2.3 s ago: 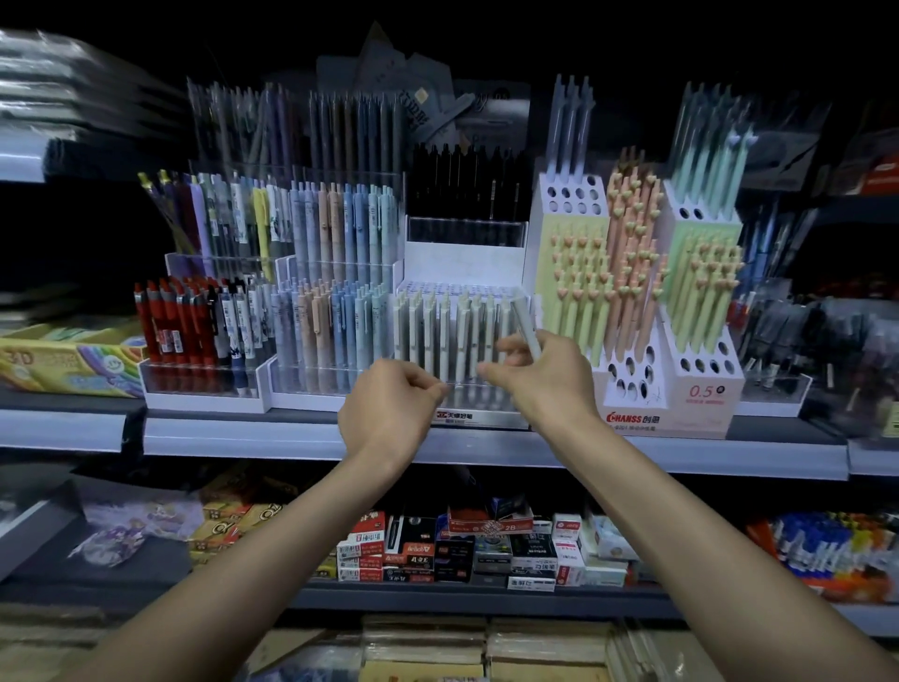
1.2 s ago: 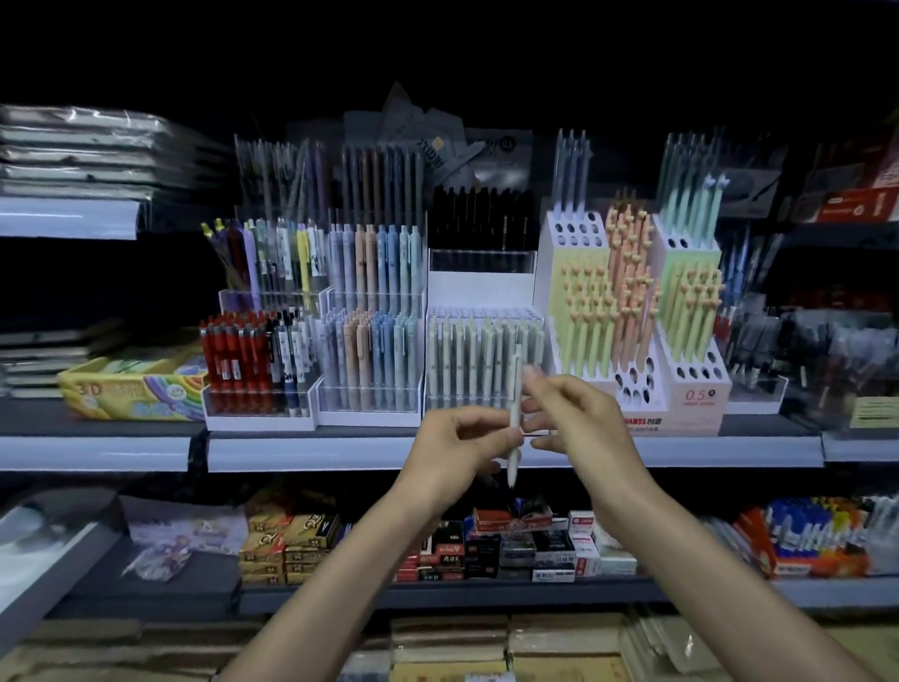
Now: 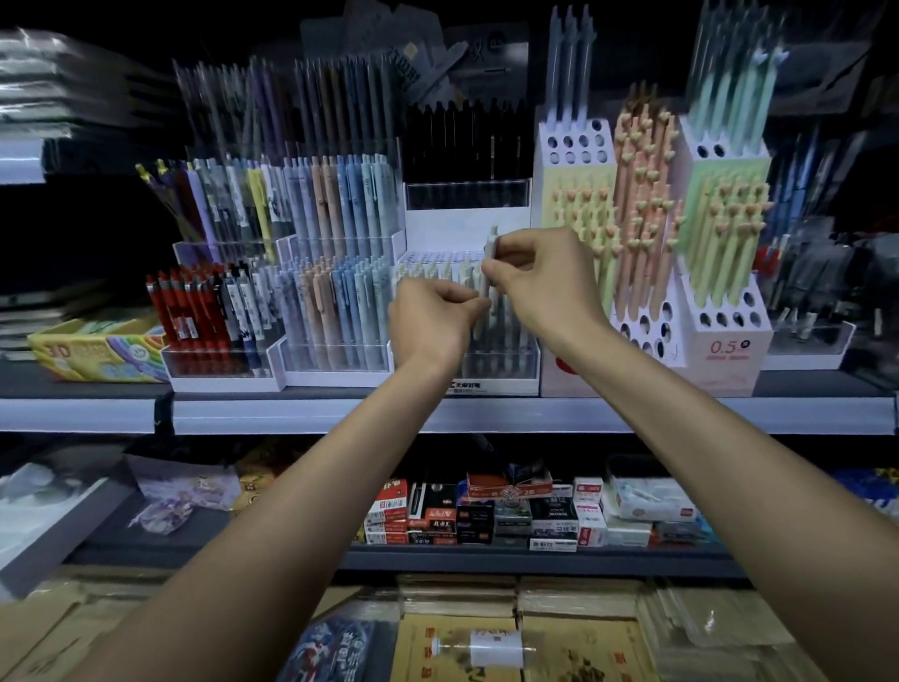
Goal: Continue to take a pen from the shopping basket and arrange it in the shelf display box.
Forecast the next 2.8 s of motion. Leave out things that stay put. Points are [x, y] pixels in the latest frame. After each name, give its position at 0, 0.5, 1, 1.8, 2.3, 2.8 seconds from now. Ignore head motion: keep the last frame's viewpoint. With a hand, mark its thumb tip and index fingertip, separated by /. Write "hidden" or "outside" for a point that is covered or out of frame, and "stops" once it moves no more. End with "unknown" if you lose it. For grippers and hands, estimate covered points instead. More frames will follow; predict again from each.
white retractable pen: [486, 281] [481, 316] stops
left hand: [487, 301]/[482, 306] [482, 325]/[483, 336] [478, 328]/[482, 341] [472, 331]/[480, 342] [466, 346]/[473, 366] [461, 381]/[467, 397]
right hand: [491, 261]/[488, 270] [486, 292]/[488, 296] [483, 301]/[485, 301] [484, 297]/[498, 317] [484, 307]/[493, 327] [500, 367]/[495, 351]

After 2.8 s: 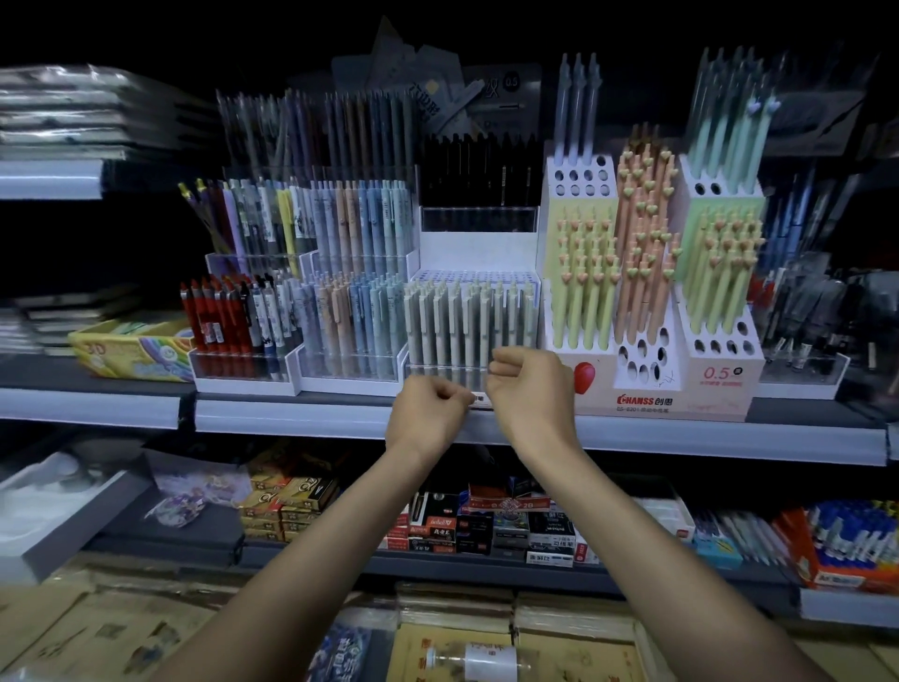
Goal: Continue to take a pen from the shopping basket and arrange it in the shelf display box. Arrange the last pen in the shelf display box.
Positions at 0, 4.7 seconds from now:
left hand: [466, 393]/[471, 408] outside
right hand: [503, 381]/[499, 367] outside

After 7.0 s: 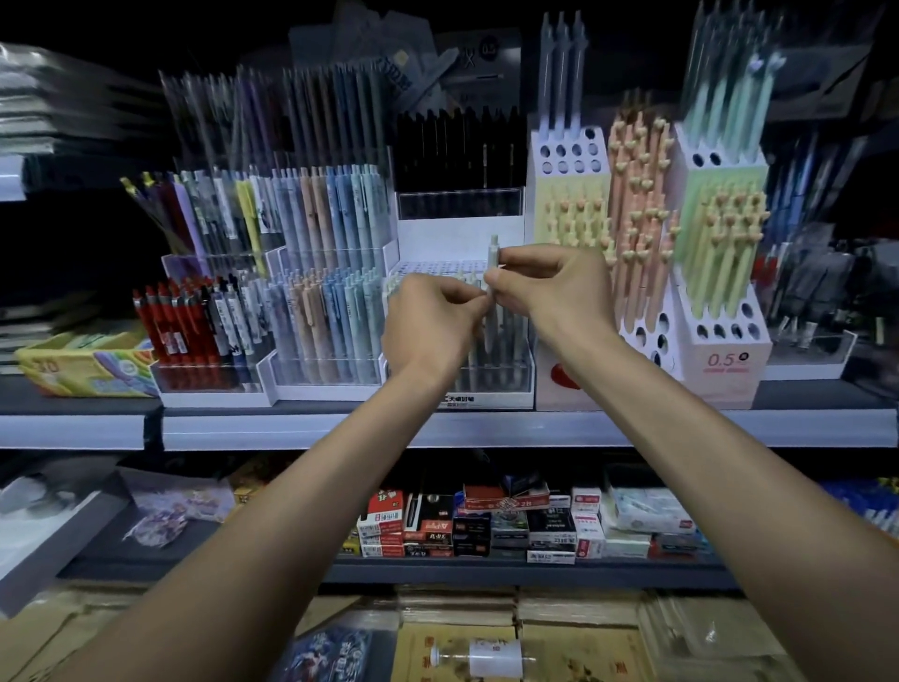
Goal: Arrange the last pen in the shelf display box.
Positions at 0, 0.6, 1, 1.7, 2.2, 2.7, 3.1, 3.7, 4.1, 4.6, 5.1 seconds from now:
white retractable pen: [492, 293] [496, 325] [506, 320] [492, 321] [493, 325] [488, 323] stops
left hand: [487, 294]/[490, 308] [491, 326]/[490, 337] [498, 312]/[494, 328] [482, 315]/[484, 340] [484, 323]/[487, 346] [480, 321]/[483, 345] [477, 335]/[482, 360] [473, 335]/[478, 354] [474, 338]/[482, 347] stops
right hand: [490, 279]/[500, 260] [489, 313]/[500, 300] [496, 299]/[505, 292] [478, 303]/[484, 292] [491, 308]/[496, 316] [489, 301]/[493, 297] [489, 316]/[497, 330] [486, 311]/[491, 313] [489, 311]/[503, 324] [489, 311]/[508, 321] [487, 307]/[500, 315]

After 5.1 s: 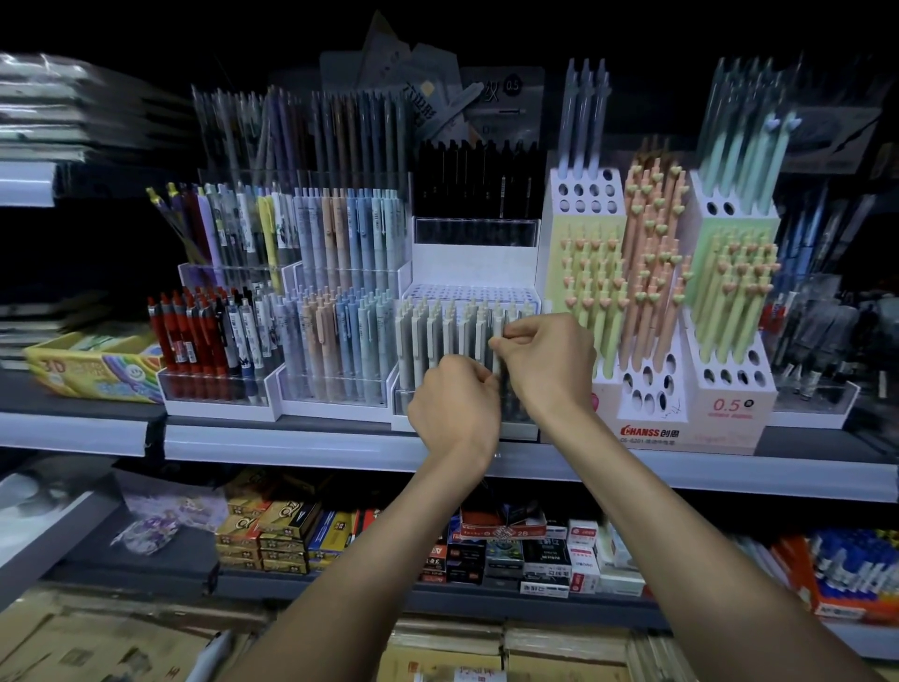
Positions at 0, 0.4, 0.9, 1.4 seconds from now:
right hand: [498, 338]/[511, 347] [497, 340]/[515, 350] [500, 347]/[511, 357] [500, 384]/[509, 372]

